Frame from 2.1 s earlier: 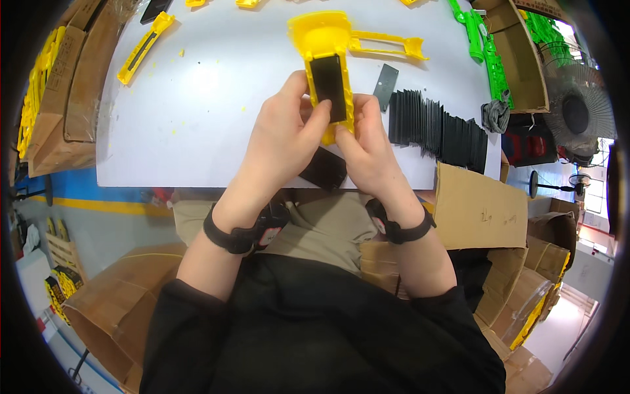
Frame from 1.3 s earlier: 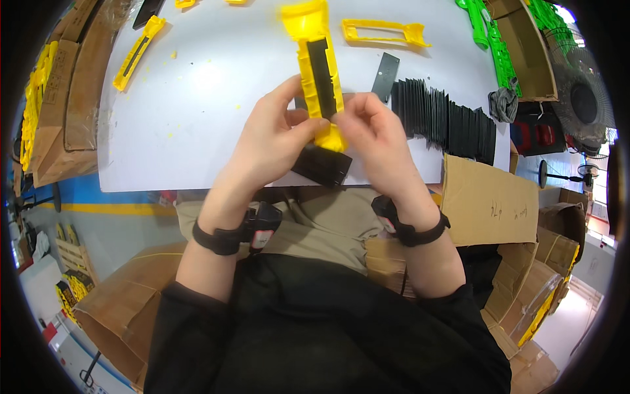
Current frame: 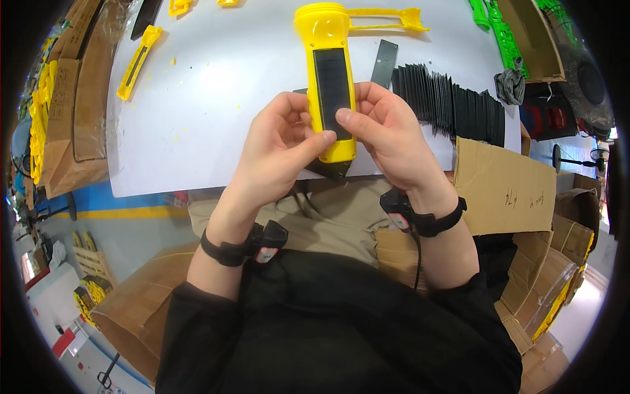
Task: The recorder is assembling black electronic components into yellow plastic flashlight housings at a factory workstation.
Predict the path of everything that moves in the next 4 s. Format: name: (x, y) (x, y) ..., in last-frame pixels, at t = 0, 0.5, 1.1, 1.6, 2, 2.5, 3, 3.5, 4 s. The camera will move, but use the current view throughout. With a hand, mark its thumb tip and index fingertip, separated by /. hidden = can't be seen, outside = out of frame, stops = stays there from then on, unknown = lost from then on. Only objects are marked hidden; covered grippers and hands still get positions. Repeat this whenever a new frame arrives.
yellow flashlight housing with black panel: (330, 84) (339, 113) (350, 149) (346, 167) (319, 132) (349, 101) (346, 96) (325, 91) (330, 88)
left hand: (333, 134)/(323, 107) (318, 133)/(317, 58) (365, 161)/(358, 109) (360, 140)/(357, 109) (320, 188)/(319, 178) (314, 165)/(315, 140) (308, 147)/(310, 140) (316, 148)/(316, 133) (311, 142)/(313, 131)
right hand: (340, 110)/(336, 98) (362, 110)/(399, 54) (375, 120)/(356, 121) (363, 114)/(350, 123) (390, 106)/(364, 105) (338, 149)/(331, 115) (329, 151)/(335, 118) (329, 161)/(331, 113) (326, 156)/(327, 112)

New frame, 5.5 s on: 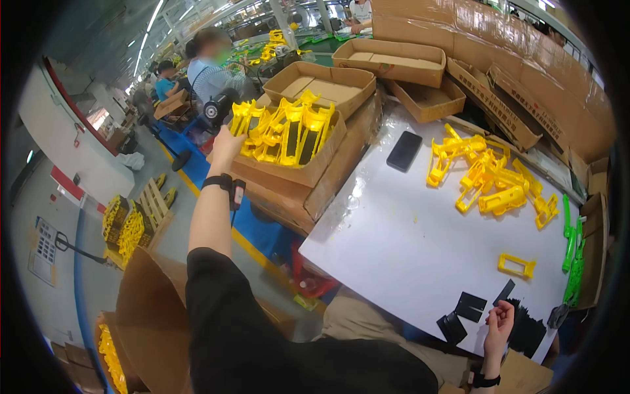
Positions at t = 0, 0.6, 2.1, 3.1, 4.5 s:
cardboard tray of yellow housings: (287, 143) (285, 140) (316, 84) stops
empty cardboard tray: (320, 89) (320, 89) (333, 144) (316, 143) (316, 143)
yellow open housing frame: (516, 266) (516, 266) (516, 266) (519, 267) (510, 250)
yellow solid flashlight half shell: (503, 200) (503, 200) (503, 200) (503, 200) (475, 240)
black rectangular panel: (504, 292) (504, 292) (504, 292) (504, 292) (471, 266)
left hand: (246, 133)/(232, 128) (265, 150)/(241, 156) (239, 150)/(253, 149) (450, 239)/(463, 216) (460, 248)/(467, 242)
right hand: (492, 313)/(499, 303) (370, 123)/(362, 97) (401, 214)/(408, 195) (510, 278)/(521, 270) (481, 262)/(477, 262)

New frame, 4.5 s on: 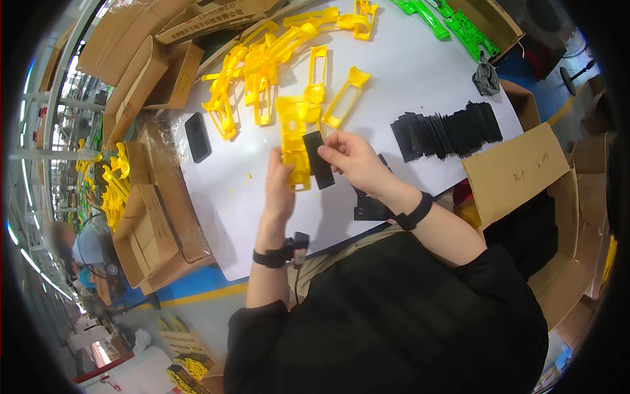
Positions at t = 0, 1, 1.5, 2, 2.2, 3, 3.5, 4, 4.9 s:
yellow solid flashlight half shell: (294, 141) (379, 88) (449, 60) stops
yellow open housing frame: hidden (314, 134) (315, 140) (325, 149) (316, 144) (315, 159) (332, 162) (343, 161) (351, 159)
black rectangular panel: (319, 160) (404, 108) (359, 147) (333, 174) (326, 169) (317, 181) (335, 173) (349, 165) (356, 168)
left hand: (290, 163)/(295, 148) (327, 153)/(311, 138) (319, 146)/(311, 143) (336, 173)/(321, 156) (331, 170)/(318, 153) (326, 165)/(326, 156) (332, 152)/(339, 152) (343, 150)/(350, 155) (351, 150)/(356, 154)
right hand: (320, 150)/(320, 151) (389, 112)/(390, 109) (353, 139)/(349, 132) (335, 166)/(342, 171) (334, 178)/(336, 168) (332, 181)/(335, 181) (345, 176)/(338, 158) (352, 177)/(350, 153) (351, 189)/(358, 146)

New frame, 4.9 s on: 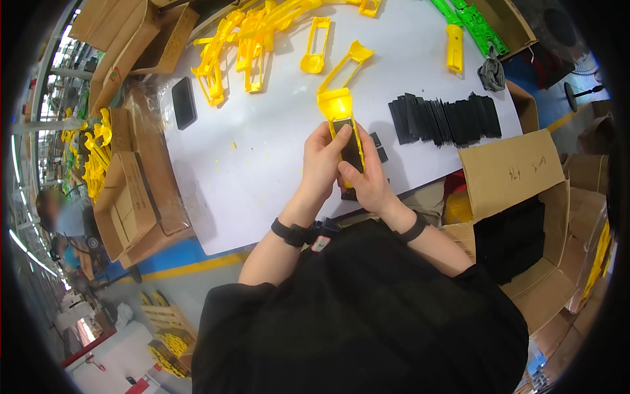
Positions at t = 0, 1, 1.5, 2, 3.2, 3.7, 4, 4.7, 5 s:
yellow open housing frame: (344, 134) (335, 133) (328, 136) (324, 139) (323, 128) (342, 122) (333, 127) (326, 129) (330, 122)
black rectangular panel: (348, 144) (341, 144) (334, 144) (330, 146) (330, 137) (342, 126) (335, 134) (332, 137) (335, 132)
left hand: (345, 125)/(349, 130) (336, 120)/(344, 127) (331, 128)/(336, 129) (319, 125)/(331, 139) (315, 113)/(334, 129) (345, 131)/(345, 128) (331, 129)/(334, 135) (314, 110)/(334, 127) (334, 116)/(333, 123)
right hand: (341, 165)/(352, 122) (332, 163)/(345, 127) (339, 165)/(333, 155) (336, 167)/(333, 160) (339, 158)/(342, 145) (345, 148)/(347, 134) (340, 157)/(335, 142) (336, 157)/(338, 145) (345, 151)/(343, 136)

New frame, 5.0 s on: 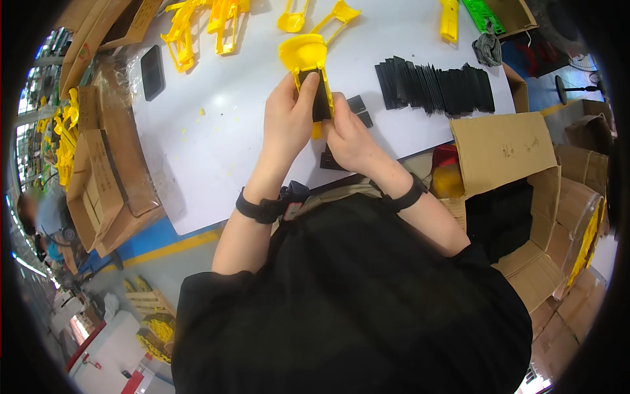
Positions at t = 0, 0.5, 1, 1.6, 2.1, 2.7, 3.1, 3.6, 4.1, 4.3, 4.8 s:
yellow solid flashlight half shell: (449, 20) (449, 20) (449, 20) outside (350, 54) (360, 67) (367, 70) (362, 73) (348, 78) (343, 85) (337, 86)
yellow open housing frame: (310, 84) (307, 82) (282, 102) (272, 64) (314, 68) (312, 76) (317, 85) (321, 90) (326, 85) stops
black rectangular panel: (315, 95) (309, 90) (281, 109) (273, 75) (312, 72) (308, 91) (313, 101) hidden hidden hidden hidden
left hand: (314, 76)/(313, 85) (309, 119)/(307, 105) (296, 120)/(291, 111) (276, 77)/(291, 66) (323, 87)/(332, 74) (318, 96)/(332, 81) (326, 112)/(335, 87) (341, 116)/(336, 95) (349, 109)/(337, 95) stops
right hand: (326, 116)/(324, 100) (325, 118)/(324, 108) (378, 54)/(388, 42) (408, 20)/(397, 1) (354, 101)/(351, 62) (383, 94)/(355, 75) (384, 88)/(358, 80) (363, 101)/(363, 80) (359, 110)/(358, 88) (361, 110)/(356, 88) (352, 110)/(351, 88)

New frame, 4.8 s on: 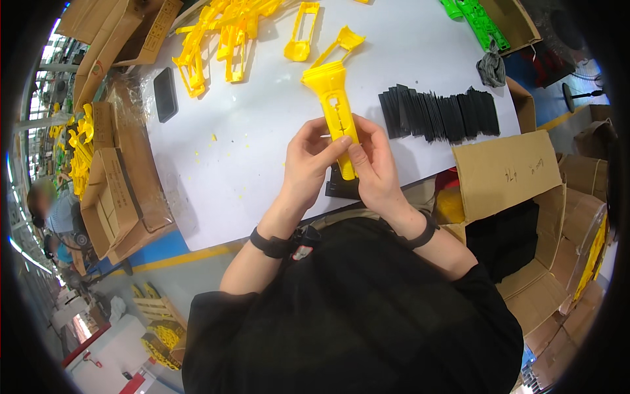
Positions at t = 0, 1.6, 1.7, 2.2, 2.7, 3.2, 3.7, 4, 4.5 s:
yellow solid flashlight half shell: (339, 118) (348, 109) (345, 114) (365, 63) (438, 25) (459, 27) stops
yellow open housing frame: (330, 121) (310, 119) (298, 117) (354, 65) (400, 33) stops
black rectangular panel: hidden (313, 124) (301, 123) (353, 73) (399, 35) stops
yellow open housing frame: (235, 55) (235, 55) (235, 55) (235, 55) (237, 58) (247, 117) (250, 144) (260, 183) (263, 204)
black rectangular panel: (345, 142) (345, 142) (345, 142) (345, 142) (345, 142) (345, 142) (345, 142) (341, 143) (327, 149)
left hand: (346, 138)/(337, 122) (326, 142)/(327, 117) (303, 133)/(309, 114) (277, 78)/(273, 73) (246, 78)/(224, 59) (255, 141)/(254, 117) (263, 143)/(257, 146) (252, 176)/(267, 169) (263, 198)/(270, 189)
right hand: (353, 143)/(352, 119) (351, 141)/(352, 111) (344, 135)/(340, 110) (353, 87)/(370, 64) (428, 38)/(441, 33) (413, 20)/(430, 16) (396, 33)/(412, 24) (353, 141)/(349, 123) (336, 144)/(334, 125)

